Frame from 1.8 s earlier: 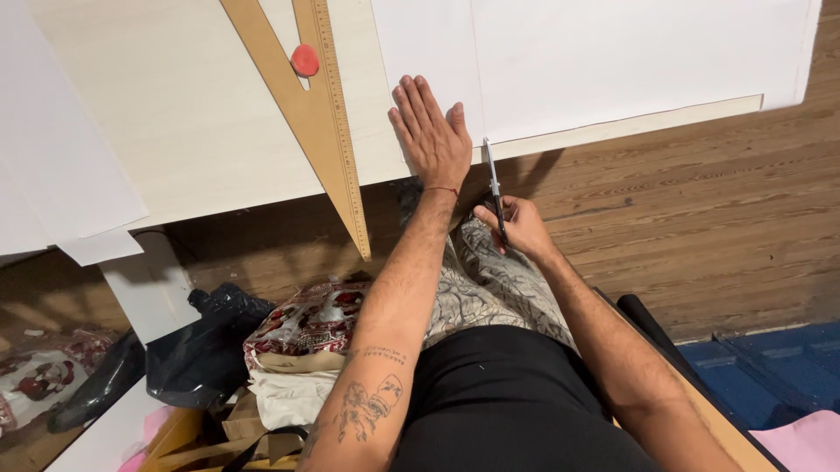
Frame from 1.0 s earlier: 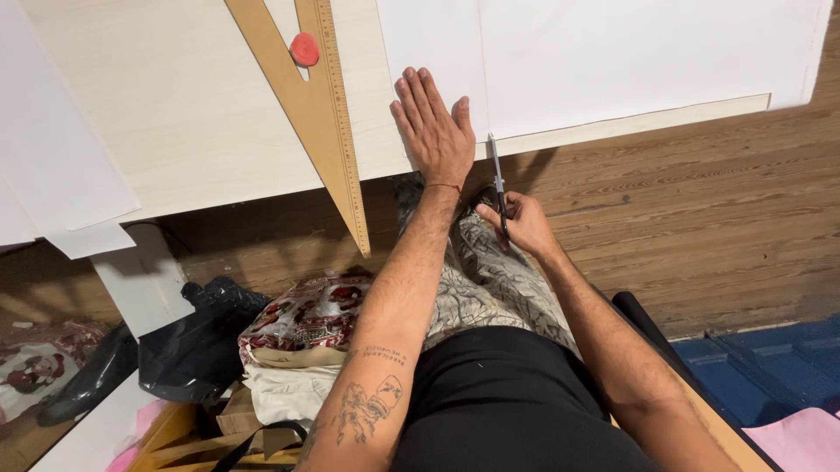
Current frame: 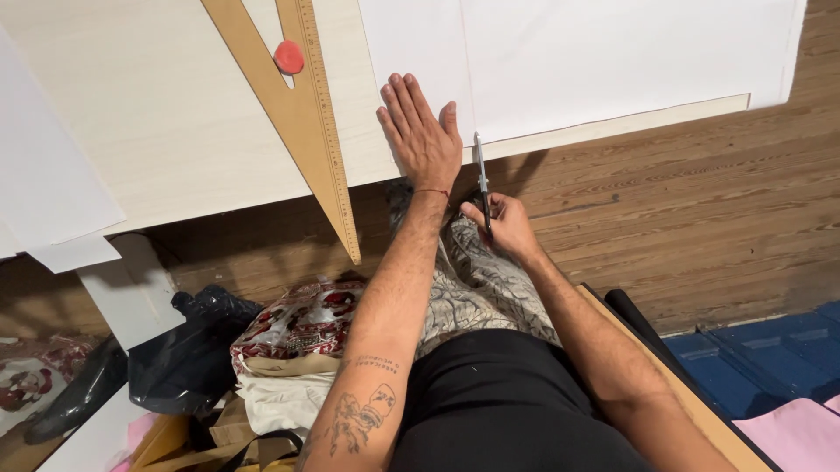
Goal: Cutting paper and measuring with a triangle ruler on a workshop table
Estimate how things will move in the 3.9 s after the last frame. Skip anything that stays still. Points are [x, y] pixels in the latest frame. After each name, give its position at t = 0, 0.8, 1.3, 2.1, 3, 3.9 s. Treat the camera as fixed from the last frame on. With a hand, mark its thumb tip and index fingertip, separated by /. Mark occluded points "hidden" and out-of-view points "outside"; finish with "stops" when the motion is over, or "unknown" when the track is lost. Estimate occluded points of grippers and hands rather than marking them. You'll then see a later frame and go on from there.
black-handled scissors: [483, 185] [482, 158] [479, 127] [477, 71] [476, 4] outside
left hand: [453, 103]/[407, 77] [452, 99]/[407, 73] [455, 98]/[408, 70] [454, 89]/[412, 63] [488, 93]/[414, 63] [489, 93]/[414, 62]
right hand: [462, 206]/[478, 218] [458, 179]/[475, 192] [454, 148]/[472, 163] [454, 89]/[473, 107] [448, 21]/[469, 48] outside

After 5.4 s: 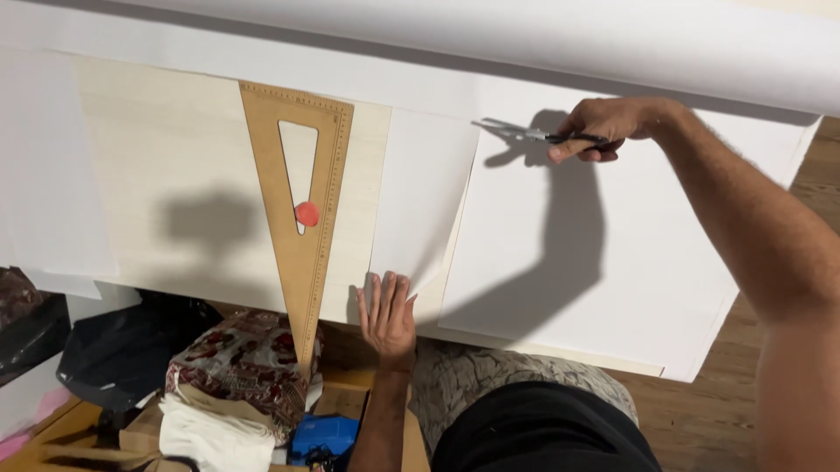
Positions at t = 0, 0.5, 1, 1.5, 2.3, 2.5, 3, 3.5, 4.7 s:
black-handled scissors: [543, 136] [546, 133] [547, 127] [544, 124] [534, 121] [527, 120] [510, 120] [490, 116] [442, 110]
left hand: [415, 294]/[405, 278] [430, 297]/[406, 277] [416, 292]/[403, 282] [466, 278]/[455, 232] [468, 278]/[453, 229] [469, 277]/[453, 229] [467, 278]/[451, 229] [469, 274]/[449, 227] [461, 279]/[438, 228]
right hand: [546, 164]/[564, 163] [554, 160]/[570, 163] [553, 156]/[568, 156] [552, 156]/[566, 151] [543, 155]/[558, 147] [537, 155]/[552, 147] [515, 153]/[528, 147] [493, 147]/[508, 142] [448, 143]/[471, 134]

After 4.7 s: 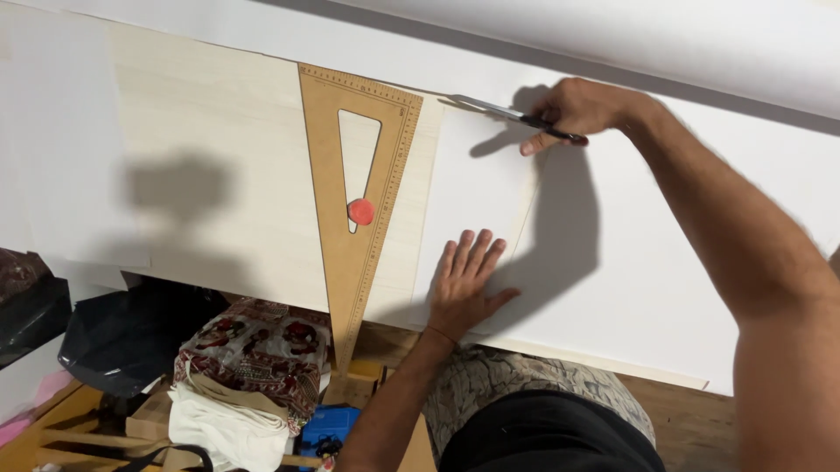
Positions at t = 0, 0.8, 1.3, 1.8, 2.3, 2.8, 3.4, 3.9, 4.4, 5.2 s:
black-handled scissors: [520, 118] [605, 285] [451, 299] [444, 278] [438, 265] stops
wooden triangle ruler: [354, 210] [354, 210] [354, 210] [354, 210] [358, 214] [318, 234] [525, 302] [540, 293] [537, 279] [552, 267]
round red tailor's chalk: [361, 211] [361, 211] [361, 211] [361, 211] [349, 204] [349, 233] [658, 357] [620, 291] [579, 250] [601, 239]
narrow white paper rectangle: [475, 216] [448, 240] [220, 129] [96, 163] [57, 150] stops
left hand: [522, 294]/[501, 240] [403, 338]/[397, 353] [49, 170]/[41, 155] [105, 219]/[97, 218] [330, 322]/[335, 324] [307, 351]/[300, 361] [480, 394]/[476, 400] [489, 370]/[473, 372] [532, 205]/[522, 173] [559, 201]/[542, 161]
right hand: [526, 154]/[547, 145] [590, 325]/[596, 309] [433, 336]/[459, 308] [415, 313]/[447, 294] [355, 237]/[357, 209] [339, 250]/[343, 241] [660, 370]/[667, 363] [620, 303]/[627, 296] [580, 260]/[589, 252] [598, 245]/[608, 244]

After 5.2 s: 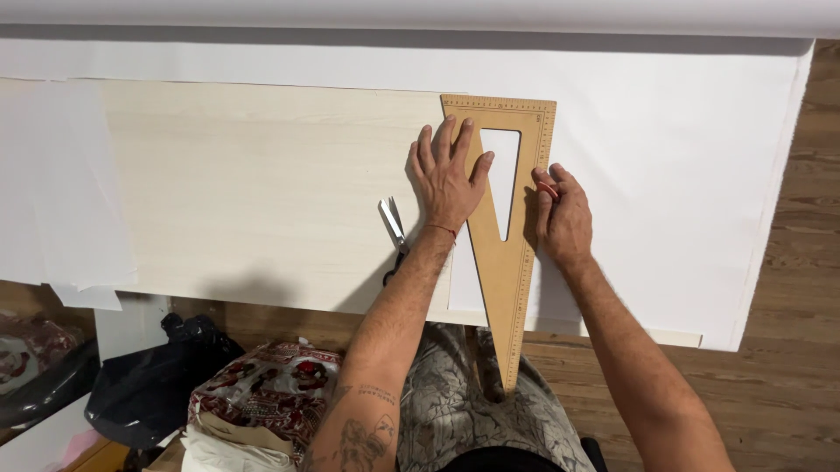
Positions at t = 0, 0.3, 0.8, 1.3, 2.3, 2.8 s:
round red tailor's chalk: [546, 189] [549, 190] [550, 190] [551, 190] [576, 144] [485, 90]
right hand: [539, 190]/[550, 189] [539, 192]/[551, 192] [542, 193]/[551, 194] [545, 190]/[555, 183] [562, 147]/[571, 145] [494, 92]/[489, 83]

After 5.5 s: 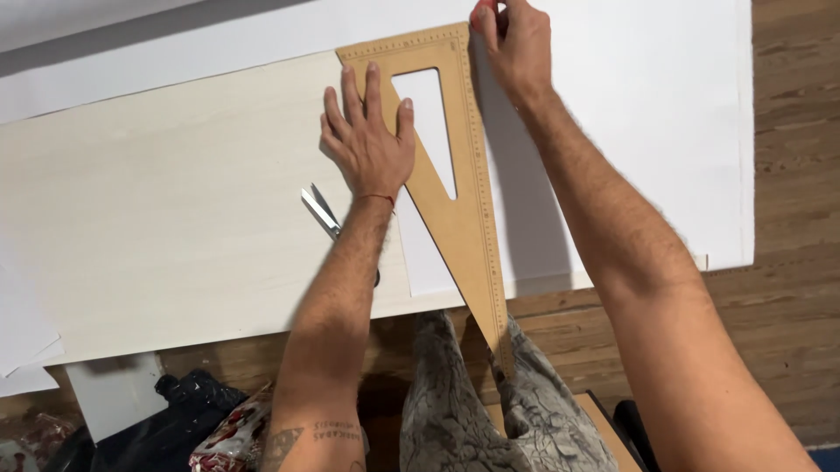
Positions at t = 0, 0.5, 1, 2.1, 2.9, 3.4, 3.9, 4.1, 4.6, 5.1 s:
black-handled scissors: [329, 223] [329, 223] [329, 223] [329, 223] [329, 223] [346, 221] [336, 246] [330, 265] [552, 339] [539, 342]
wooden triangle ruler: [446, 184] [451, 186] [456, 189] [364, 197] [110, 307] [98, 262] stops
round red tailor's chalk: [487, 8] [500, 156] [511, 276] [555, 331] [239, 250] stops
left hand: [407, 102]/[370, 65] [406, 99]/[370, 65] [409, 93]/[371, 78] [468, 312]/[471, 329] [219, 427]/[223, 448] [206, 371]/[227, 375] [304, 372]/[282, 371] [368, 366]/[355, 361] [409, 311]/[396, 304] [449, 263]/[437, 280]

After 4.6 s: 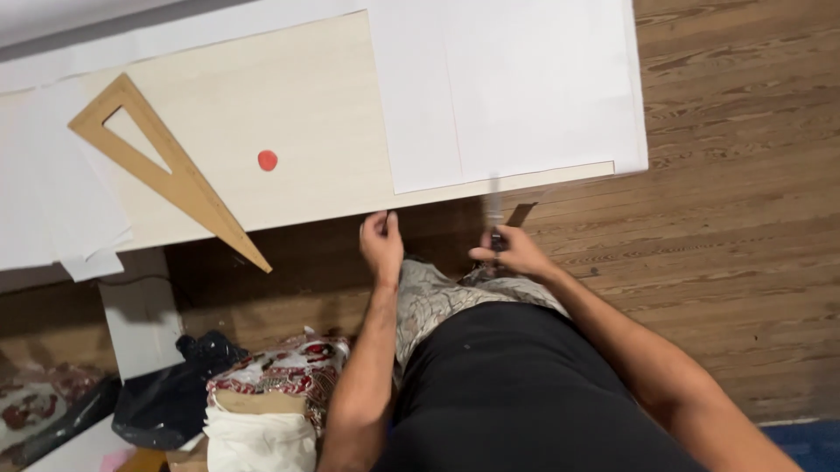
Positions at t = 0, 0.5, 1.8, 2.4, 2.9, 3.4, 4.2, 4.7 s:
black-handled scissors: [495, 226] [487, 234] [477, 222] [475, 222] [477, 223] [474, 217] [466, 214] [466, 206]
left hand: [392, 217]/[384, 215] [423, 181]/[416, 199] [422, 184]/[420, 196] [423, 184]/[420, 196] [422, 184]/[420, 196] [422, 184]/[419, 196] [449, 226]/[453, 181] [449, 228]/[453, 181]
right hand: [469, 261]/[480, 252] [470, 235]/[480, 253] [461, 239]/[474, 246] [458, 236]/[470, 244] [459, 237]/[472, 246] [456, 231]/[469, 241] [443, 224]/[459, 236] [442, 213]/[456, 227]

